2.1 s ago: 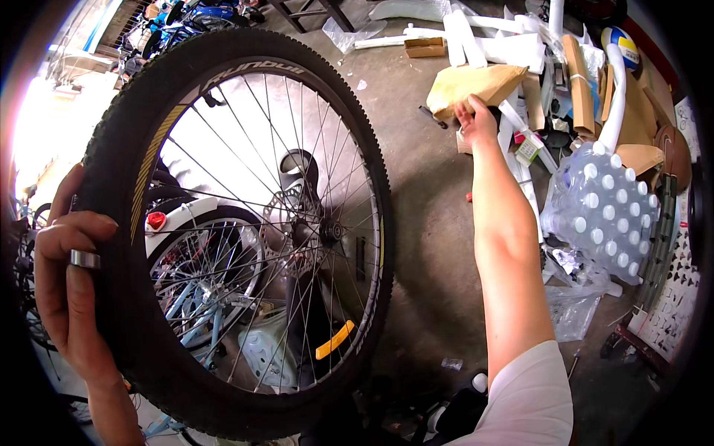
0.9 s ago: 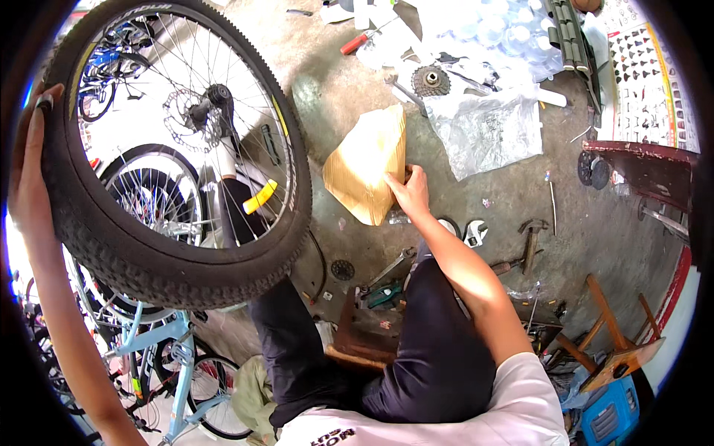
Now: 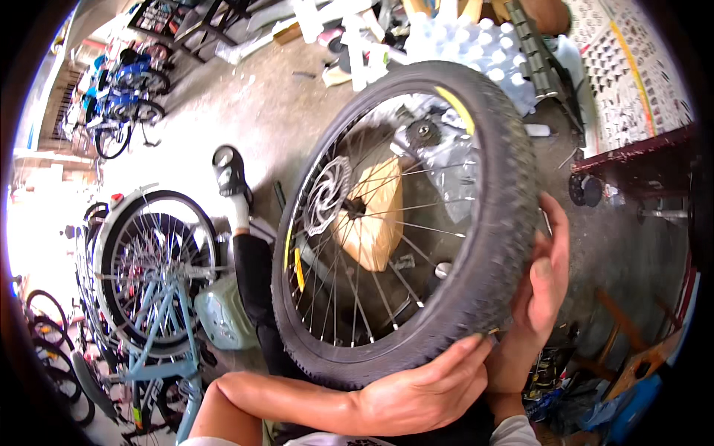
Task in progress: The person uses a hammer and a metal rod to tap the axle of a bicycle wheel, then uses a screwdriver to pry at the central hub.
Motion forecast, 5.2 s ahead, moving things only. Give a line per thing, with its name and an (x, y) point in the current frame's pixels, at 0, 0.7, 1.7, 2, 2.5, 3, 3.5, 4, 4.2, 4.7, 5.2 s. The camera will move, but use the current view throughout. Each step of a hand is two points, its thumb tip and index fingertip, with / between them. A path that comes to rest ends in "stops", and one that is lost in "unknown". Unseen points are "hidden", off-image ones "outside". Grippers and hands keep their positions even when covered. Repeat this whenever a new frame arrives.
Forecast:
small round metal bearing: (491, 333) (374, 286) (381, 270) (375, 264) (372, 214) stops
claw hammer with wooden handle: (532, 266) (532, 266) (532, 266) (532, 266) (532, 266) (532, 266) (537, 276) (520, 261) (511, 253) (476, 225) (493, 208)
left hand: (455, 397)/(467, 363) (371, 292)/(370, 285) (378, 275)/(378, 267) (371, 268)/(370, 262) (370, 216)/(364, 212) (367, 215)/(365, 209) (382, 295)/(385, 282) (352, 275)/(348, 256) (354, 291)/(353, 276) (376, 359)/(361, 360) (371, 376)/(363, 379)
right hand: (546, 259)/(542, 193) (508, 253)/(524, 218) (491, 228)/(510, 215) (495, 228)/(517, 215) (501, 242)/(520, 227) (500, 247)/(519, 231) (532, 283)/(546, 276) (549, 258)/(554, 260) (537, 231)/(539, 231) (471, 235)/(475, 226) (489, 215)/(486, 206)

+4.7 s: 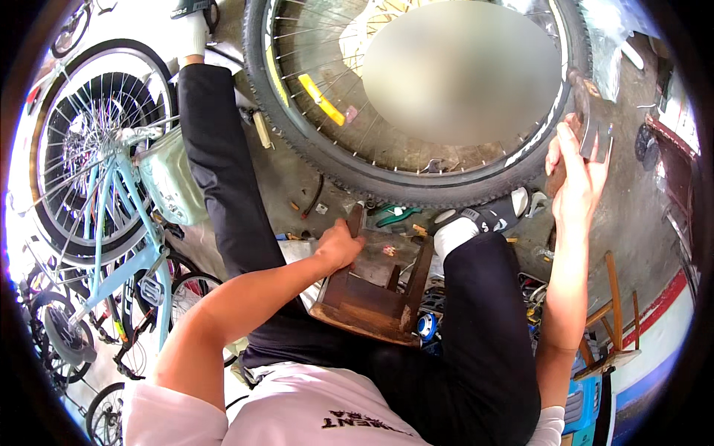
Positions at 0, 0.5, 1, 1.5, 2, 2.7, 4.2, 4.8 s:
claw hammer with wooden handle: (580, 120) (608, 113) (668, 208) hidden (573, 158) (470, 58) (464, 47) (462, 43)
left hand: (365, 238)/(345, 233) (354, 253)/(343, 253) (375, 240)/(364, 230) (366, 257)/(363, 248) (351, 157)/(343, 141) (298, 61)/(269, 45) (297, 57)/(267, 44) unknown
right hand: (562, 128)/(566, 117) (592, 115)/(589, 100) (653, 191)/(654, 167) unknown

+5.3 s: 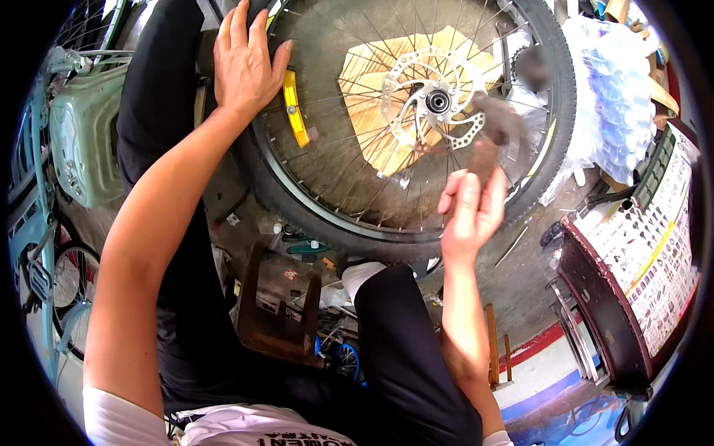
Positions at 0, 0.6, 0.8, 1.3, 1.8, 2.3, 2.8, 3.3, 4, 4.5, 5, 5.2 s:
claw hammer with wooden handle: (493, 140) (528, 147) (476, 131) (492, 134) (499, 138) (501, 134) (496, 140) (476, 138) (492, 155) (483, 153) (492, 150) (468, 143)
right hand: (471, 176)/(476, 146) (501, 177)/(507, 144) (460, 163)/(468, 139) (475, 167)/(476, 148) (478, 175)/(486, 145) (479, 176)/(488, 146) (471, 177)/(479, 148) (449, 176)/(462, 151) (462, 188)/(475, 163) (459, 184)/(463, 166) (468, 184)/(468, 160) (450, 172)/(451, 160)

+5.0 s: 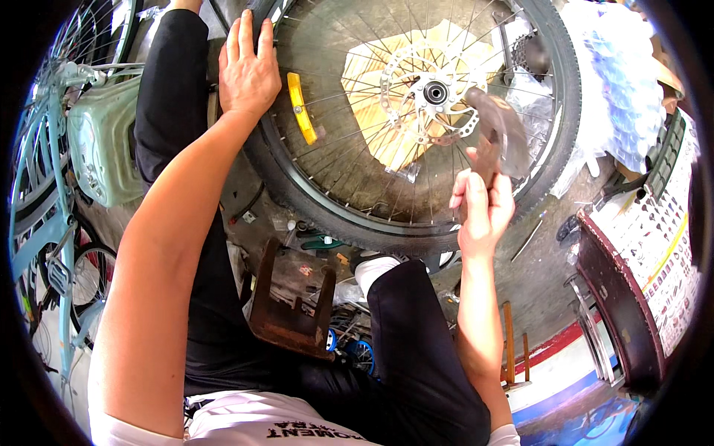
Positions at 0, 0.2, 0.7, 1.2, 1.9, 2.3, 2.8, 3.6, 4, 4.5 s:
claw hammer with wooden handle: (493, 139) (470, 134) (465, 141) (452, 141) (442, 127) (410, 126) (410, 114) (414, 107) (435, 108) (483, 111)
right hand: (470, 174)/(470, 151) (454, 164)/(455, 153) (452, 175)/(453, 162) (440, 180)/(445, 165) (427, 168)/(436, 150) (405, 166)/(425, 140) (402, 152)/(421, 133) (409, 144)/(426, 124) (427, 145)/(439, 130) (468, 148)/(465, 130)

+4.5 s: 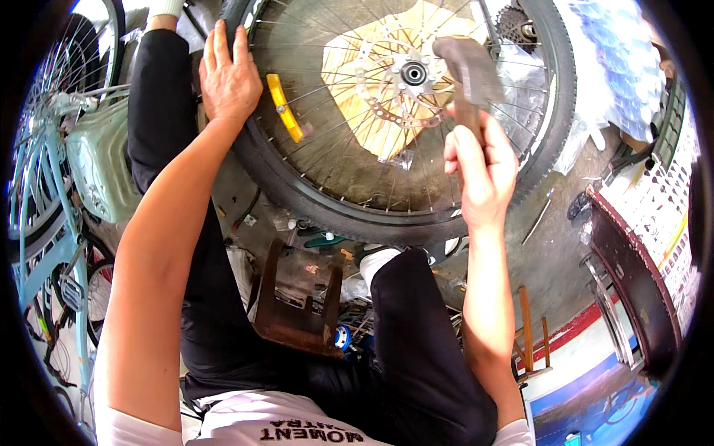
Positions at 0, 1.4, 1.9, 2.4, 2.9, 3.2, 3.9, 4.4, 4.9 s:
claw hammer with wooden handle: (467, 87) (408, 115) (466, 111) (464, 112) (473, 103) (461, 103) (462, 100) (462, 101) (415, 115)
right hand: (455, 128)/(452, 110) (402, 154)/(418, 134) (437, 152)/(442, 138) (437, 154)/(445, 138) (453, 144)/(447, 124) (447, 142)/(440, 125) (445, 143)/(441, 120) (444, 144)/(436, 122) (411, 149)/(422, 130)

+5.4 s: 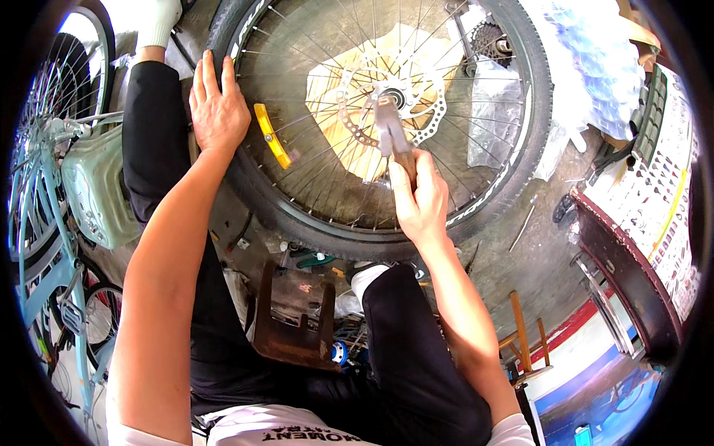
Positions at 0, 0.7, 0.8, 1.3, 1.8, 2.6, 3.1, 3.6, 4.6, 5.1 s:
claw hammer with wooden handle: (395, 136) (404, 125) (409, 122) (426, 122) (421, 125) (438, 135) (415, 136) (395, 132) (433, 120) (438, 117)
right hand: (394, 166)/(404, 156) (400, 160)/(408, 149) (404, 156)/(407, 149) (421, 158)/(414, 153) (422, 158)/(413, 152) (432, 172)/(420, 155) (409, 173)/(407, 164) (399, 167)/(405, 152) (430, 154)/(413, 152) (436, 158)/(417, 155)

